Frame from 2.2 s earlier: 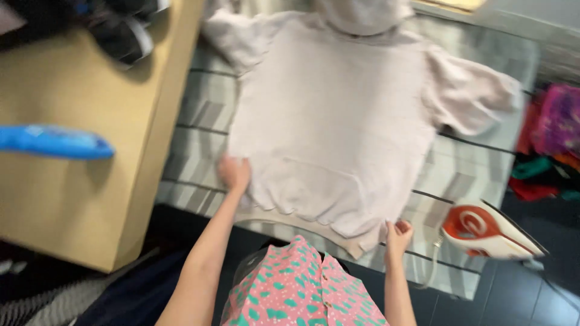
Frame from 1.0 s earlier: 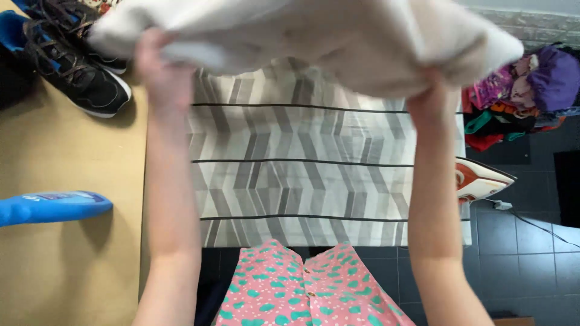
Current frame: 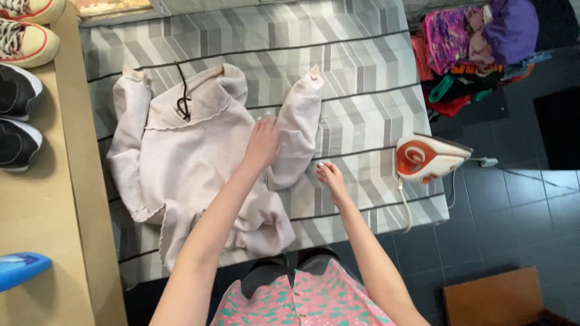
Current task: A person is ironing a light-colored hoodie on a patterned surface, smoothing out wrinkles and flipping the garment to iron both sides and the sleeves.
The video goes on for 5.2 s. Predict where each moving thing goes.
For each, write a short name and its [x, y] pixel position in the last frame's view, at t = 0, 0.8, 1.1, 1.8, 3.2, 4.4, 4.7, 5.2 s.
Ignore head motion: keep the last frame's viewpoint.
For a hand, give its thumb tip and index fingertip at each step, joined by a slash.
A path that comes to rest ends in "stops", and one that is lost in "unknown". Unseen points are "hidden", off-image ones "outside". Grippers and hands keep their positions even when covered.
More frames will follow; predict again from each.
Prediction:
light pinkish-white hoodie: [213, 168] [210, 167] [205, 162] [203, 159] [215, 154] [227, 148] [223, 150] [252, 118]
left hand: [280, 145]/[280, 123] [240, 156]/[224, 146] [229, 150]/[221, 146] [220, 132]/[217, 127] [261, 179]/[264, 168] [297, 163]/[294, 141] [279, 159]/[277, 155] [309, 130]/[313, 109]
right hand: [320, 164]/[320, 164] [363, 123]/[351, 129] [356, 130]/[385, 127] [373, 119]/[380, 112] [380, 93]/[390, 80] [329, 111]/[332, 97] [345, 125]/[358, 112] [345, 129]/[347, 128]

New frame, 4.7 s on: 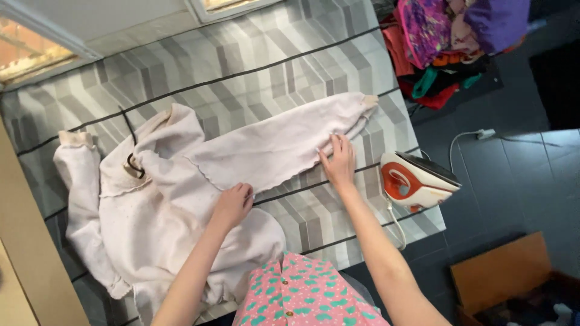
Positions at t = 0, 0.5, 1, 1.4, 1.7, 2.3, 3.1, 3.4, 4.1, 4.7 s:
light pinkish-white hoodie: [186, 208] [213, 165] [260, 169] [270, 162] [217, 166] [183, 200] [195, 191] [180, 207] stops
orange and white iron: [415, 182] [415, 182] [415, 182] [415, 182] [415, 182] [415, 182] [415, 172] [342, 209] [245, 179] [246, 164]
left hand: [253, 198]/[250, 194] [280, 162]/[280, 139] [322, 115]/[306, 110] [317, 97]/[310, 88] [296, 160]/[298, 140] [246, 191]/[233, 165] [236, 206]/[247, 195] [242, 203]/[216, 178] [237, 199]/[198, 166] [239, 200]/[199, 164]
right hand: [319, 150]/[331, 134] [322, 150]/[324, 148] [331, 128]/[338, 128] [354, 123]/[359, 121] [304, 135]/[305, 116] [297, 140]/[303, 120] [399, 181]/[412, 179] [335, 199]/[346, 199] [233, 176]/[255, 169] [238, 162]/[257, 155]

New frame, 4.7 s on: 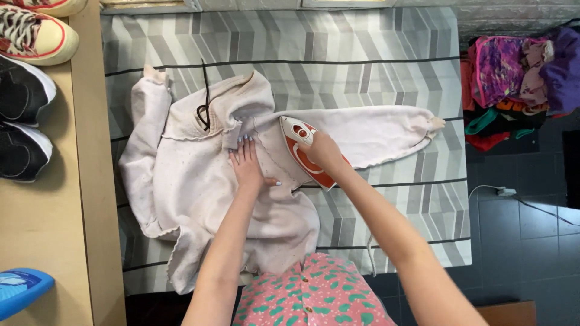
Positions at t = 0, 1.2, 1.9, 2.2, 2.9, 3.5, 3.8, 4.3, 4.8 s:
orange and white iron: [306, 150] [306, 153] [328, 145] [340, 144] [377, 146] [398, 142] [412, 140] [327, 154] [311, 146]
right hand: [296, 147]/[313, 146] [292, 150]/[305, 147] [313, 138]/[328, 136] [328, 135]/[345, 137] [366, 135]/[381, 137] [393, 126]/[404, 128] [412, 119]/[431, 125] [313, 154]/[325, 148] [297, 143]/[312, 140]

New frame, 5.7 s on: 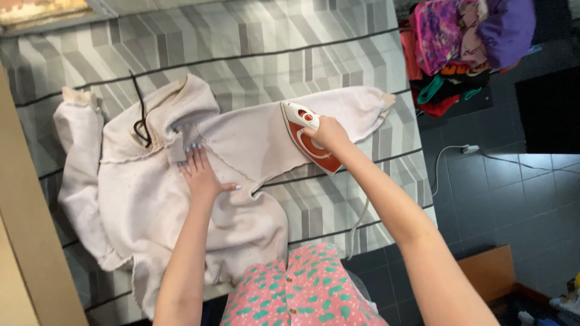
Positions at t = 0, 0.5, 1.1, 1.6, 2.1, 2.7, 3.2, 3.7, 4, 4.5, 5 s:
light pinkish-white hoodie: [181, 186] [181, 186] [181, 186] [181, 186] [187, 188] [145, 249] outside outside [84, 167] [156, 181] [210, 193]
orange and white iron: [311, 136] [347, 130] [408, 160] [423, 190] [410, 212] stops
left hand: [238, 189]/[201, 148] [237, 190]/[200, 149] [237, 190]/[199, 149] [221, 154]/[207, 131] [212, 150]/[207, 132] [42, 172]/[23, 166] unknown
right hand: [299, 131]/[318, 129] [337, 121]/[351, 123] [407, 155]/[416, 159] [410, 198]/[422, 199] [376, 231]/[388, 235] [243, 280]/[245, 269] [99, 263]/[82, 226] [173, 153]/[145, 72] [242, 149]/[237, 138] [388, 83]/[390, 79] [343, 221]/[349, 218]

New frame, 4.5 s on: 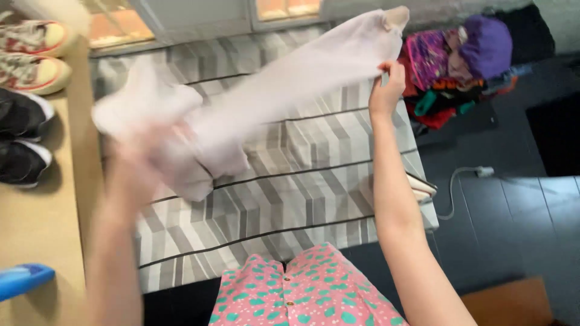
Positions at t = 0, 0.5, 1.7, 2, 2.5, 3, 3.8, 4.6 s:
light pinkish-white hoodie: [199, 127] [233, 171] stops
orange and white iron: [418, 188] [418, 188] [290, 204] [293, 204] [306, 186] [325, 183] [348, 160] [381, 153]
left hand: [184, 161]/[182, 136] [275, 248]/[281, 235] [281, 242]/[267, 197] [281, 241]/[267, 196] [280, 243]/[266, 198] [279, 244]/[266, 199] stops
right hand: [378, 78]/[379, 72] [348, 209]/[354, 206] [281, 197]/[291, 207] [284, 191]/[296, 200] [299, 176]/[308, 185] [313, 170]/[323, 178] [343, 152]/[349, 157] [376, 147]/[382, 154]

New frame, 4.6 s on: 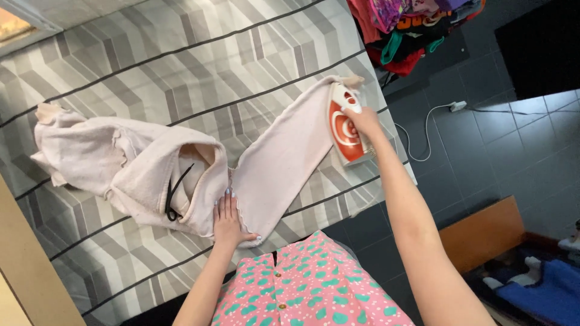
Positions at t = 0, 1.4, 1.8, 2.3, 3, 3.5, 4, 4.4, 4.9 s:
orange and white iron: [348, 123] [257, 196] [275, 178] [302, 158] [344, 125] [402, 134] [401, 139] [390, 163] [386, 174]
left hand: [258, 240]/[233, 197] [255, 238]/[233, 196] [253, 240]/[232, 196] [253, 238]/[232, 195] [253, 241]/[233, 196] [252, 241]/[231, 196] [220, 218]/[212, 208] [185, 205]/[130, 203] [174, 212]/[162, 201]
right hand: [342, 116]/[350, 121] [254, 178]/[266, 181] [270, 167]/[283, 170] [290, 148]/[303, 149] [335, 115]/[345, 117] [396, 135]/[401, 138] [386, 155]/[398, 150] [372, 181]/[386, 177] [207, 226]/[221, 190]

